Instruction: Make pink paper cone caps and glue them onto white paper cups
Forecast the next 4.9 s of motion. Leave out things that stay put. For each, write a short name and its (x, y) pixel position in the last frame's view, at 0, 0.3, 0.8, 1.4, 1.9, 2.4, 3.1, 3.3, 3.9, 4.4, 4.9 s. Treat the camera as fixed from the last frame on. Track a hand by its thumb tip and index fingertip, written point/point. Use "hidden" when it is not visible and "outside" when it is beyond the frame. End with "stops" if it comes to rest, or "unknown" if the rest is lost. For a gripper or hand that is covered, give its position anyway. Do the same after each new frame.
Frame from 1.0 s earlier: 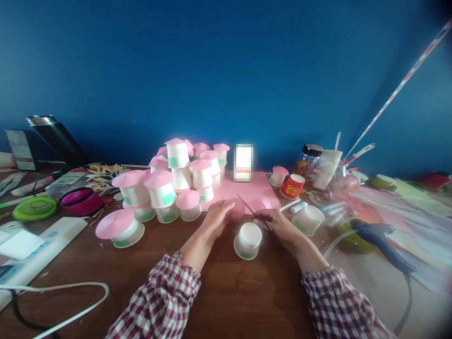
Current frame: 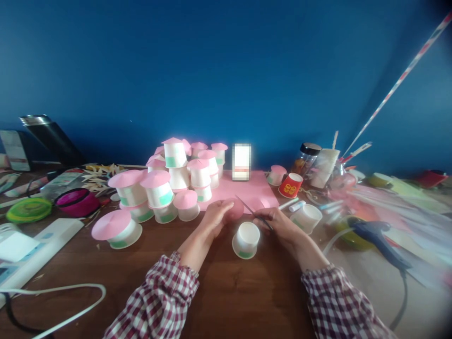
small scissors with dark handles: (254, 213) (254, 213) (260, 203) (271, 196) (282, 190) (272, 194) (269, 201) (270, 202) (266, 202) stops
pink paper circle: (234, 209) (234, 209) (231, 204) (230, 204) (231, 200) (231, 201) (232, 217) (232, 218) (233, 220) stops
left hand: (235, 201)/(235, 202) (236, 201)/(234, 202) (231, 199)/(228, 200) (231, 201)/(227, 199) (230, 200)/(227, 197) (231, 201)/(227, 198) (238, 207)/(235, 204) (238, 211)/(235, 206) (240, 215)/(235, 209) (242, 216)/(240, 212) (238, 216)/(239, 210)
right hand: (253, 222)/(253, 225) (254, 220)/(253, 221) (254, 210)/(260, 205) (266, 201)/(272, 201) (274, 197)/(278, 193) (268, 199)/(267, 192) (268, 208)/(271, 204) (267, 209)/(272, 207) (266, 209)/(268, 207) stops

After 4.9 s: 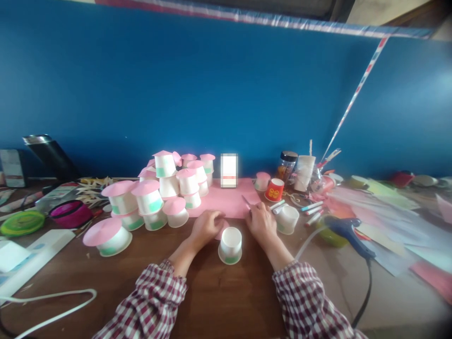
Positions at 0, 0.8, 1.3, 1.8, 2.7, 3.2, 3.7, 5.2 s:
small scissors with dark handles: (250, 206) (248, 204) (247, 206) (251, 206) (249, 194) (253, 199) (248, 199) (244, 202)
right hand: (247, 212)/(250, 210) (247, 206)/(244, 209) (246, 207)/(242, 211) (251, 211)/(252, 206) (255, 197)/(249, 200) (246, 203)/(242, 200) (250, 200)/(243, 205) (245, 209)/(246, 203)

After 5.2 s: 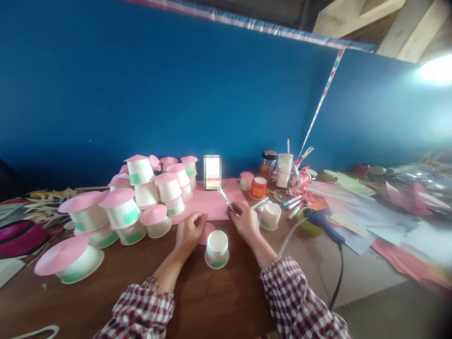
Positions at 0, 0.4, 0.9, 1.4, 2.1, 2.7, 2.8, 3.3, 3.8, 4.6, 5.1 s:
left hand: (207, 216)/(206, 221) (206, 215)/(205, 222) (206, 215)/(205, 223) (206, 216)/(205, 224) (206, 216)/(205, 224) (207, 216)/(205, 226) (207, 216)/(205, 226) (207, 216)/(205, 226) (205, 215)/(206, 215) (200, 214)/(200, 208) (200, 216)/(204, 213)
right hand: (230, 210)/(231, 204) (232, 209)/(236, 212) (232, 208)/(234, 210) (230, 212)/(235, 217) (231, 213)/(235, 212) (234, 214)/(237, 213) (234, 215)/(237, 214) (234, 216)/(237, 216) (230, 212)/(231, 213) (222, 220)/(219, 217) (219, 226)/(216, 220)

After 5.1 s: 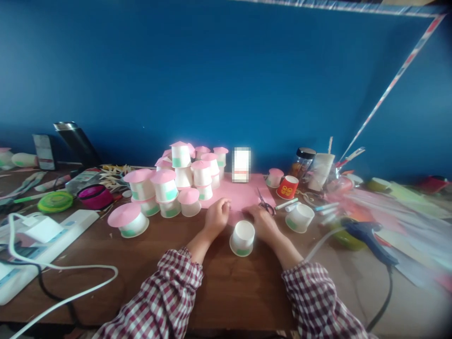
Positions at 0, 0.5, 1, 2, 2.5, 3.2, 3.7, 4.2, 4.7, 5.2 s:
pink paper circle: (236, 218) (240, 214) (239, 208) (242, 210) (239, 209) (245, 209) (240, 204) (240, 208) stops
left hand: (228, 204)/(232, 202) (234, 204)/(235, 201) (235, 210)/(236, 208) (238, 208)/(235, 209) (237, 206)/(235, 209) (234, 199)/(238, 200) stops
right hand: (245, 217)/(242, 211) (243, 214)/(242, 211) (244, 209)/(242, 211) (244, 211)/(251, 218) (243, 210)/(248, 217) (253, 210)/(247, 201) (248, 203)/(244, 200) (245, 206)/(242, 205) (246, 204)/(243, 202) (247, 204)/(245, 203)

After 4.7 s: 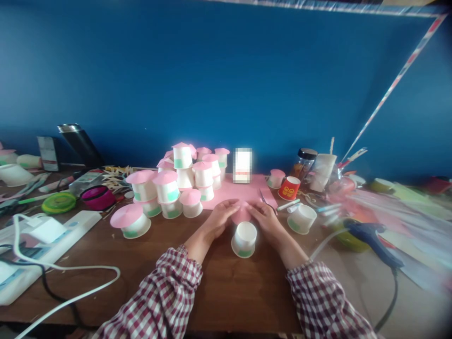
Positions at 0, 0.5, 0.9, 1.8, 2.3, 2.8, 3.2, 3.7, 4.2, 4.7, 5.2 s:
left hand: (240, 205)/(240, 200) (238, 202)/(239, 199) (237, 202)/(237, 197) (242, 206)/(240, 198) (244, 210)/(241, 199) (244, 211)/(243, 200) (245, 213)/(244, 200) (245, 211)/(242, 200) (245, 211)/(242, 200) (243, 209)/(240, 198) (241, 206)/(239, 197)

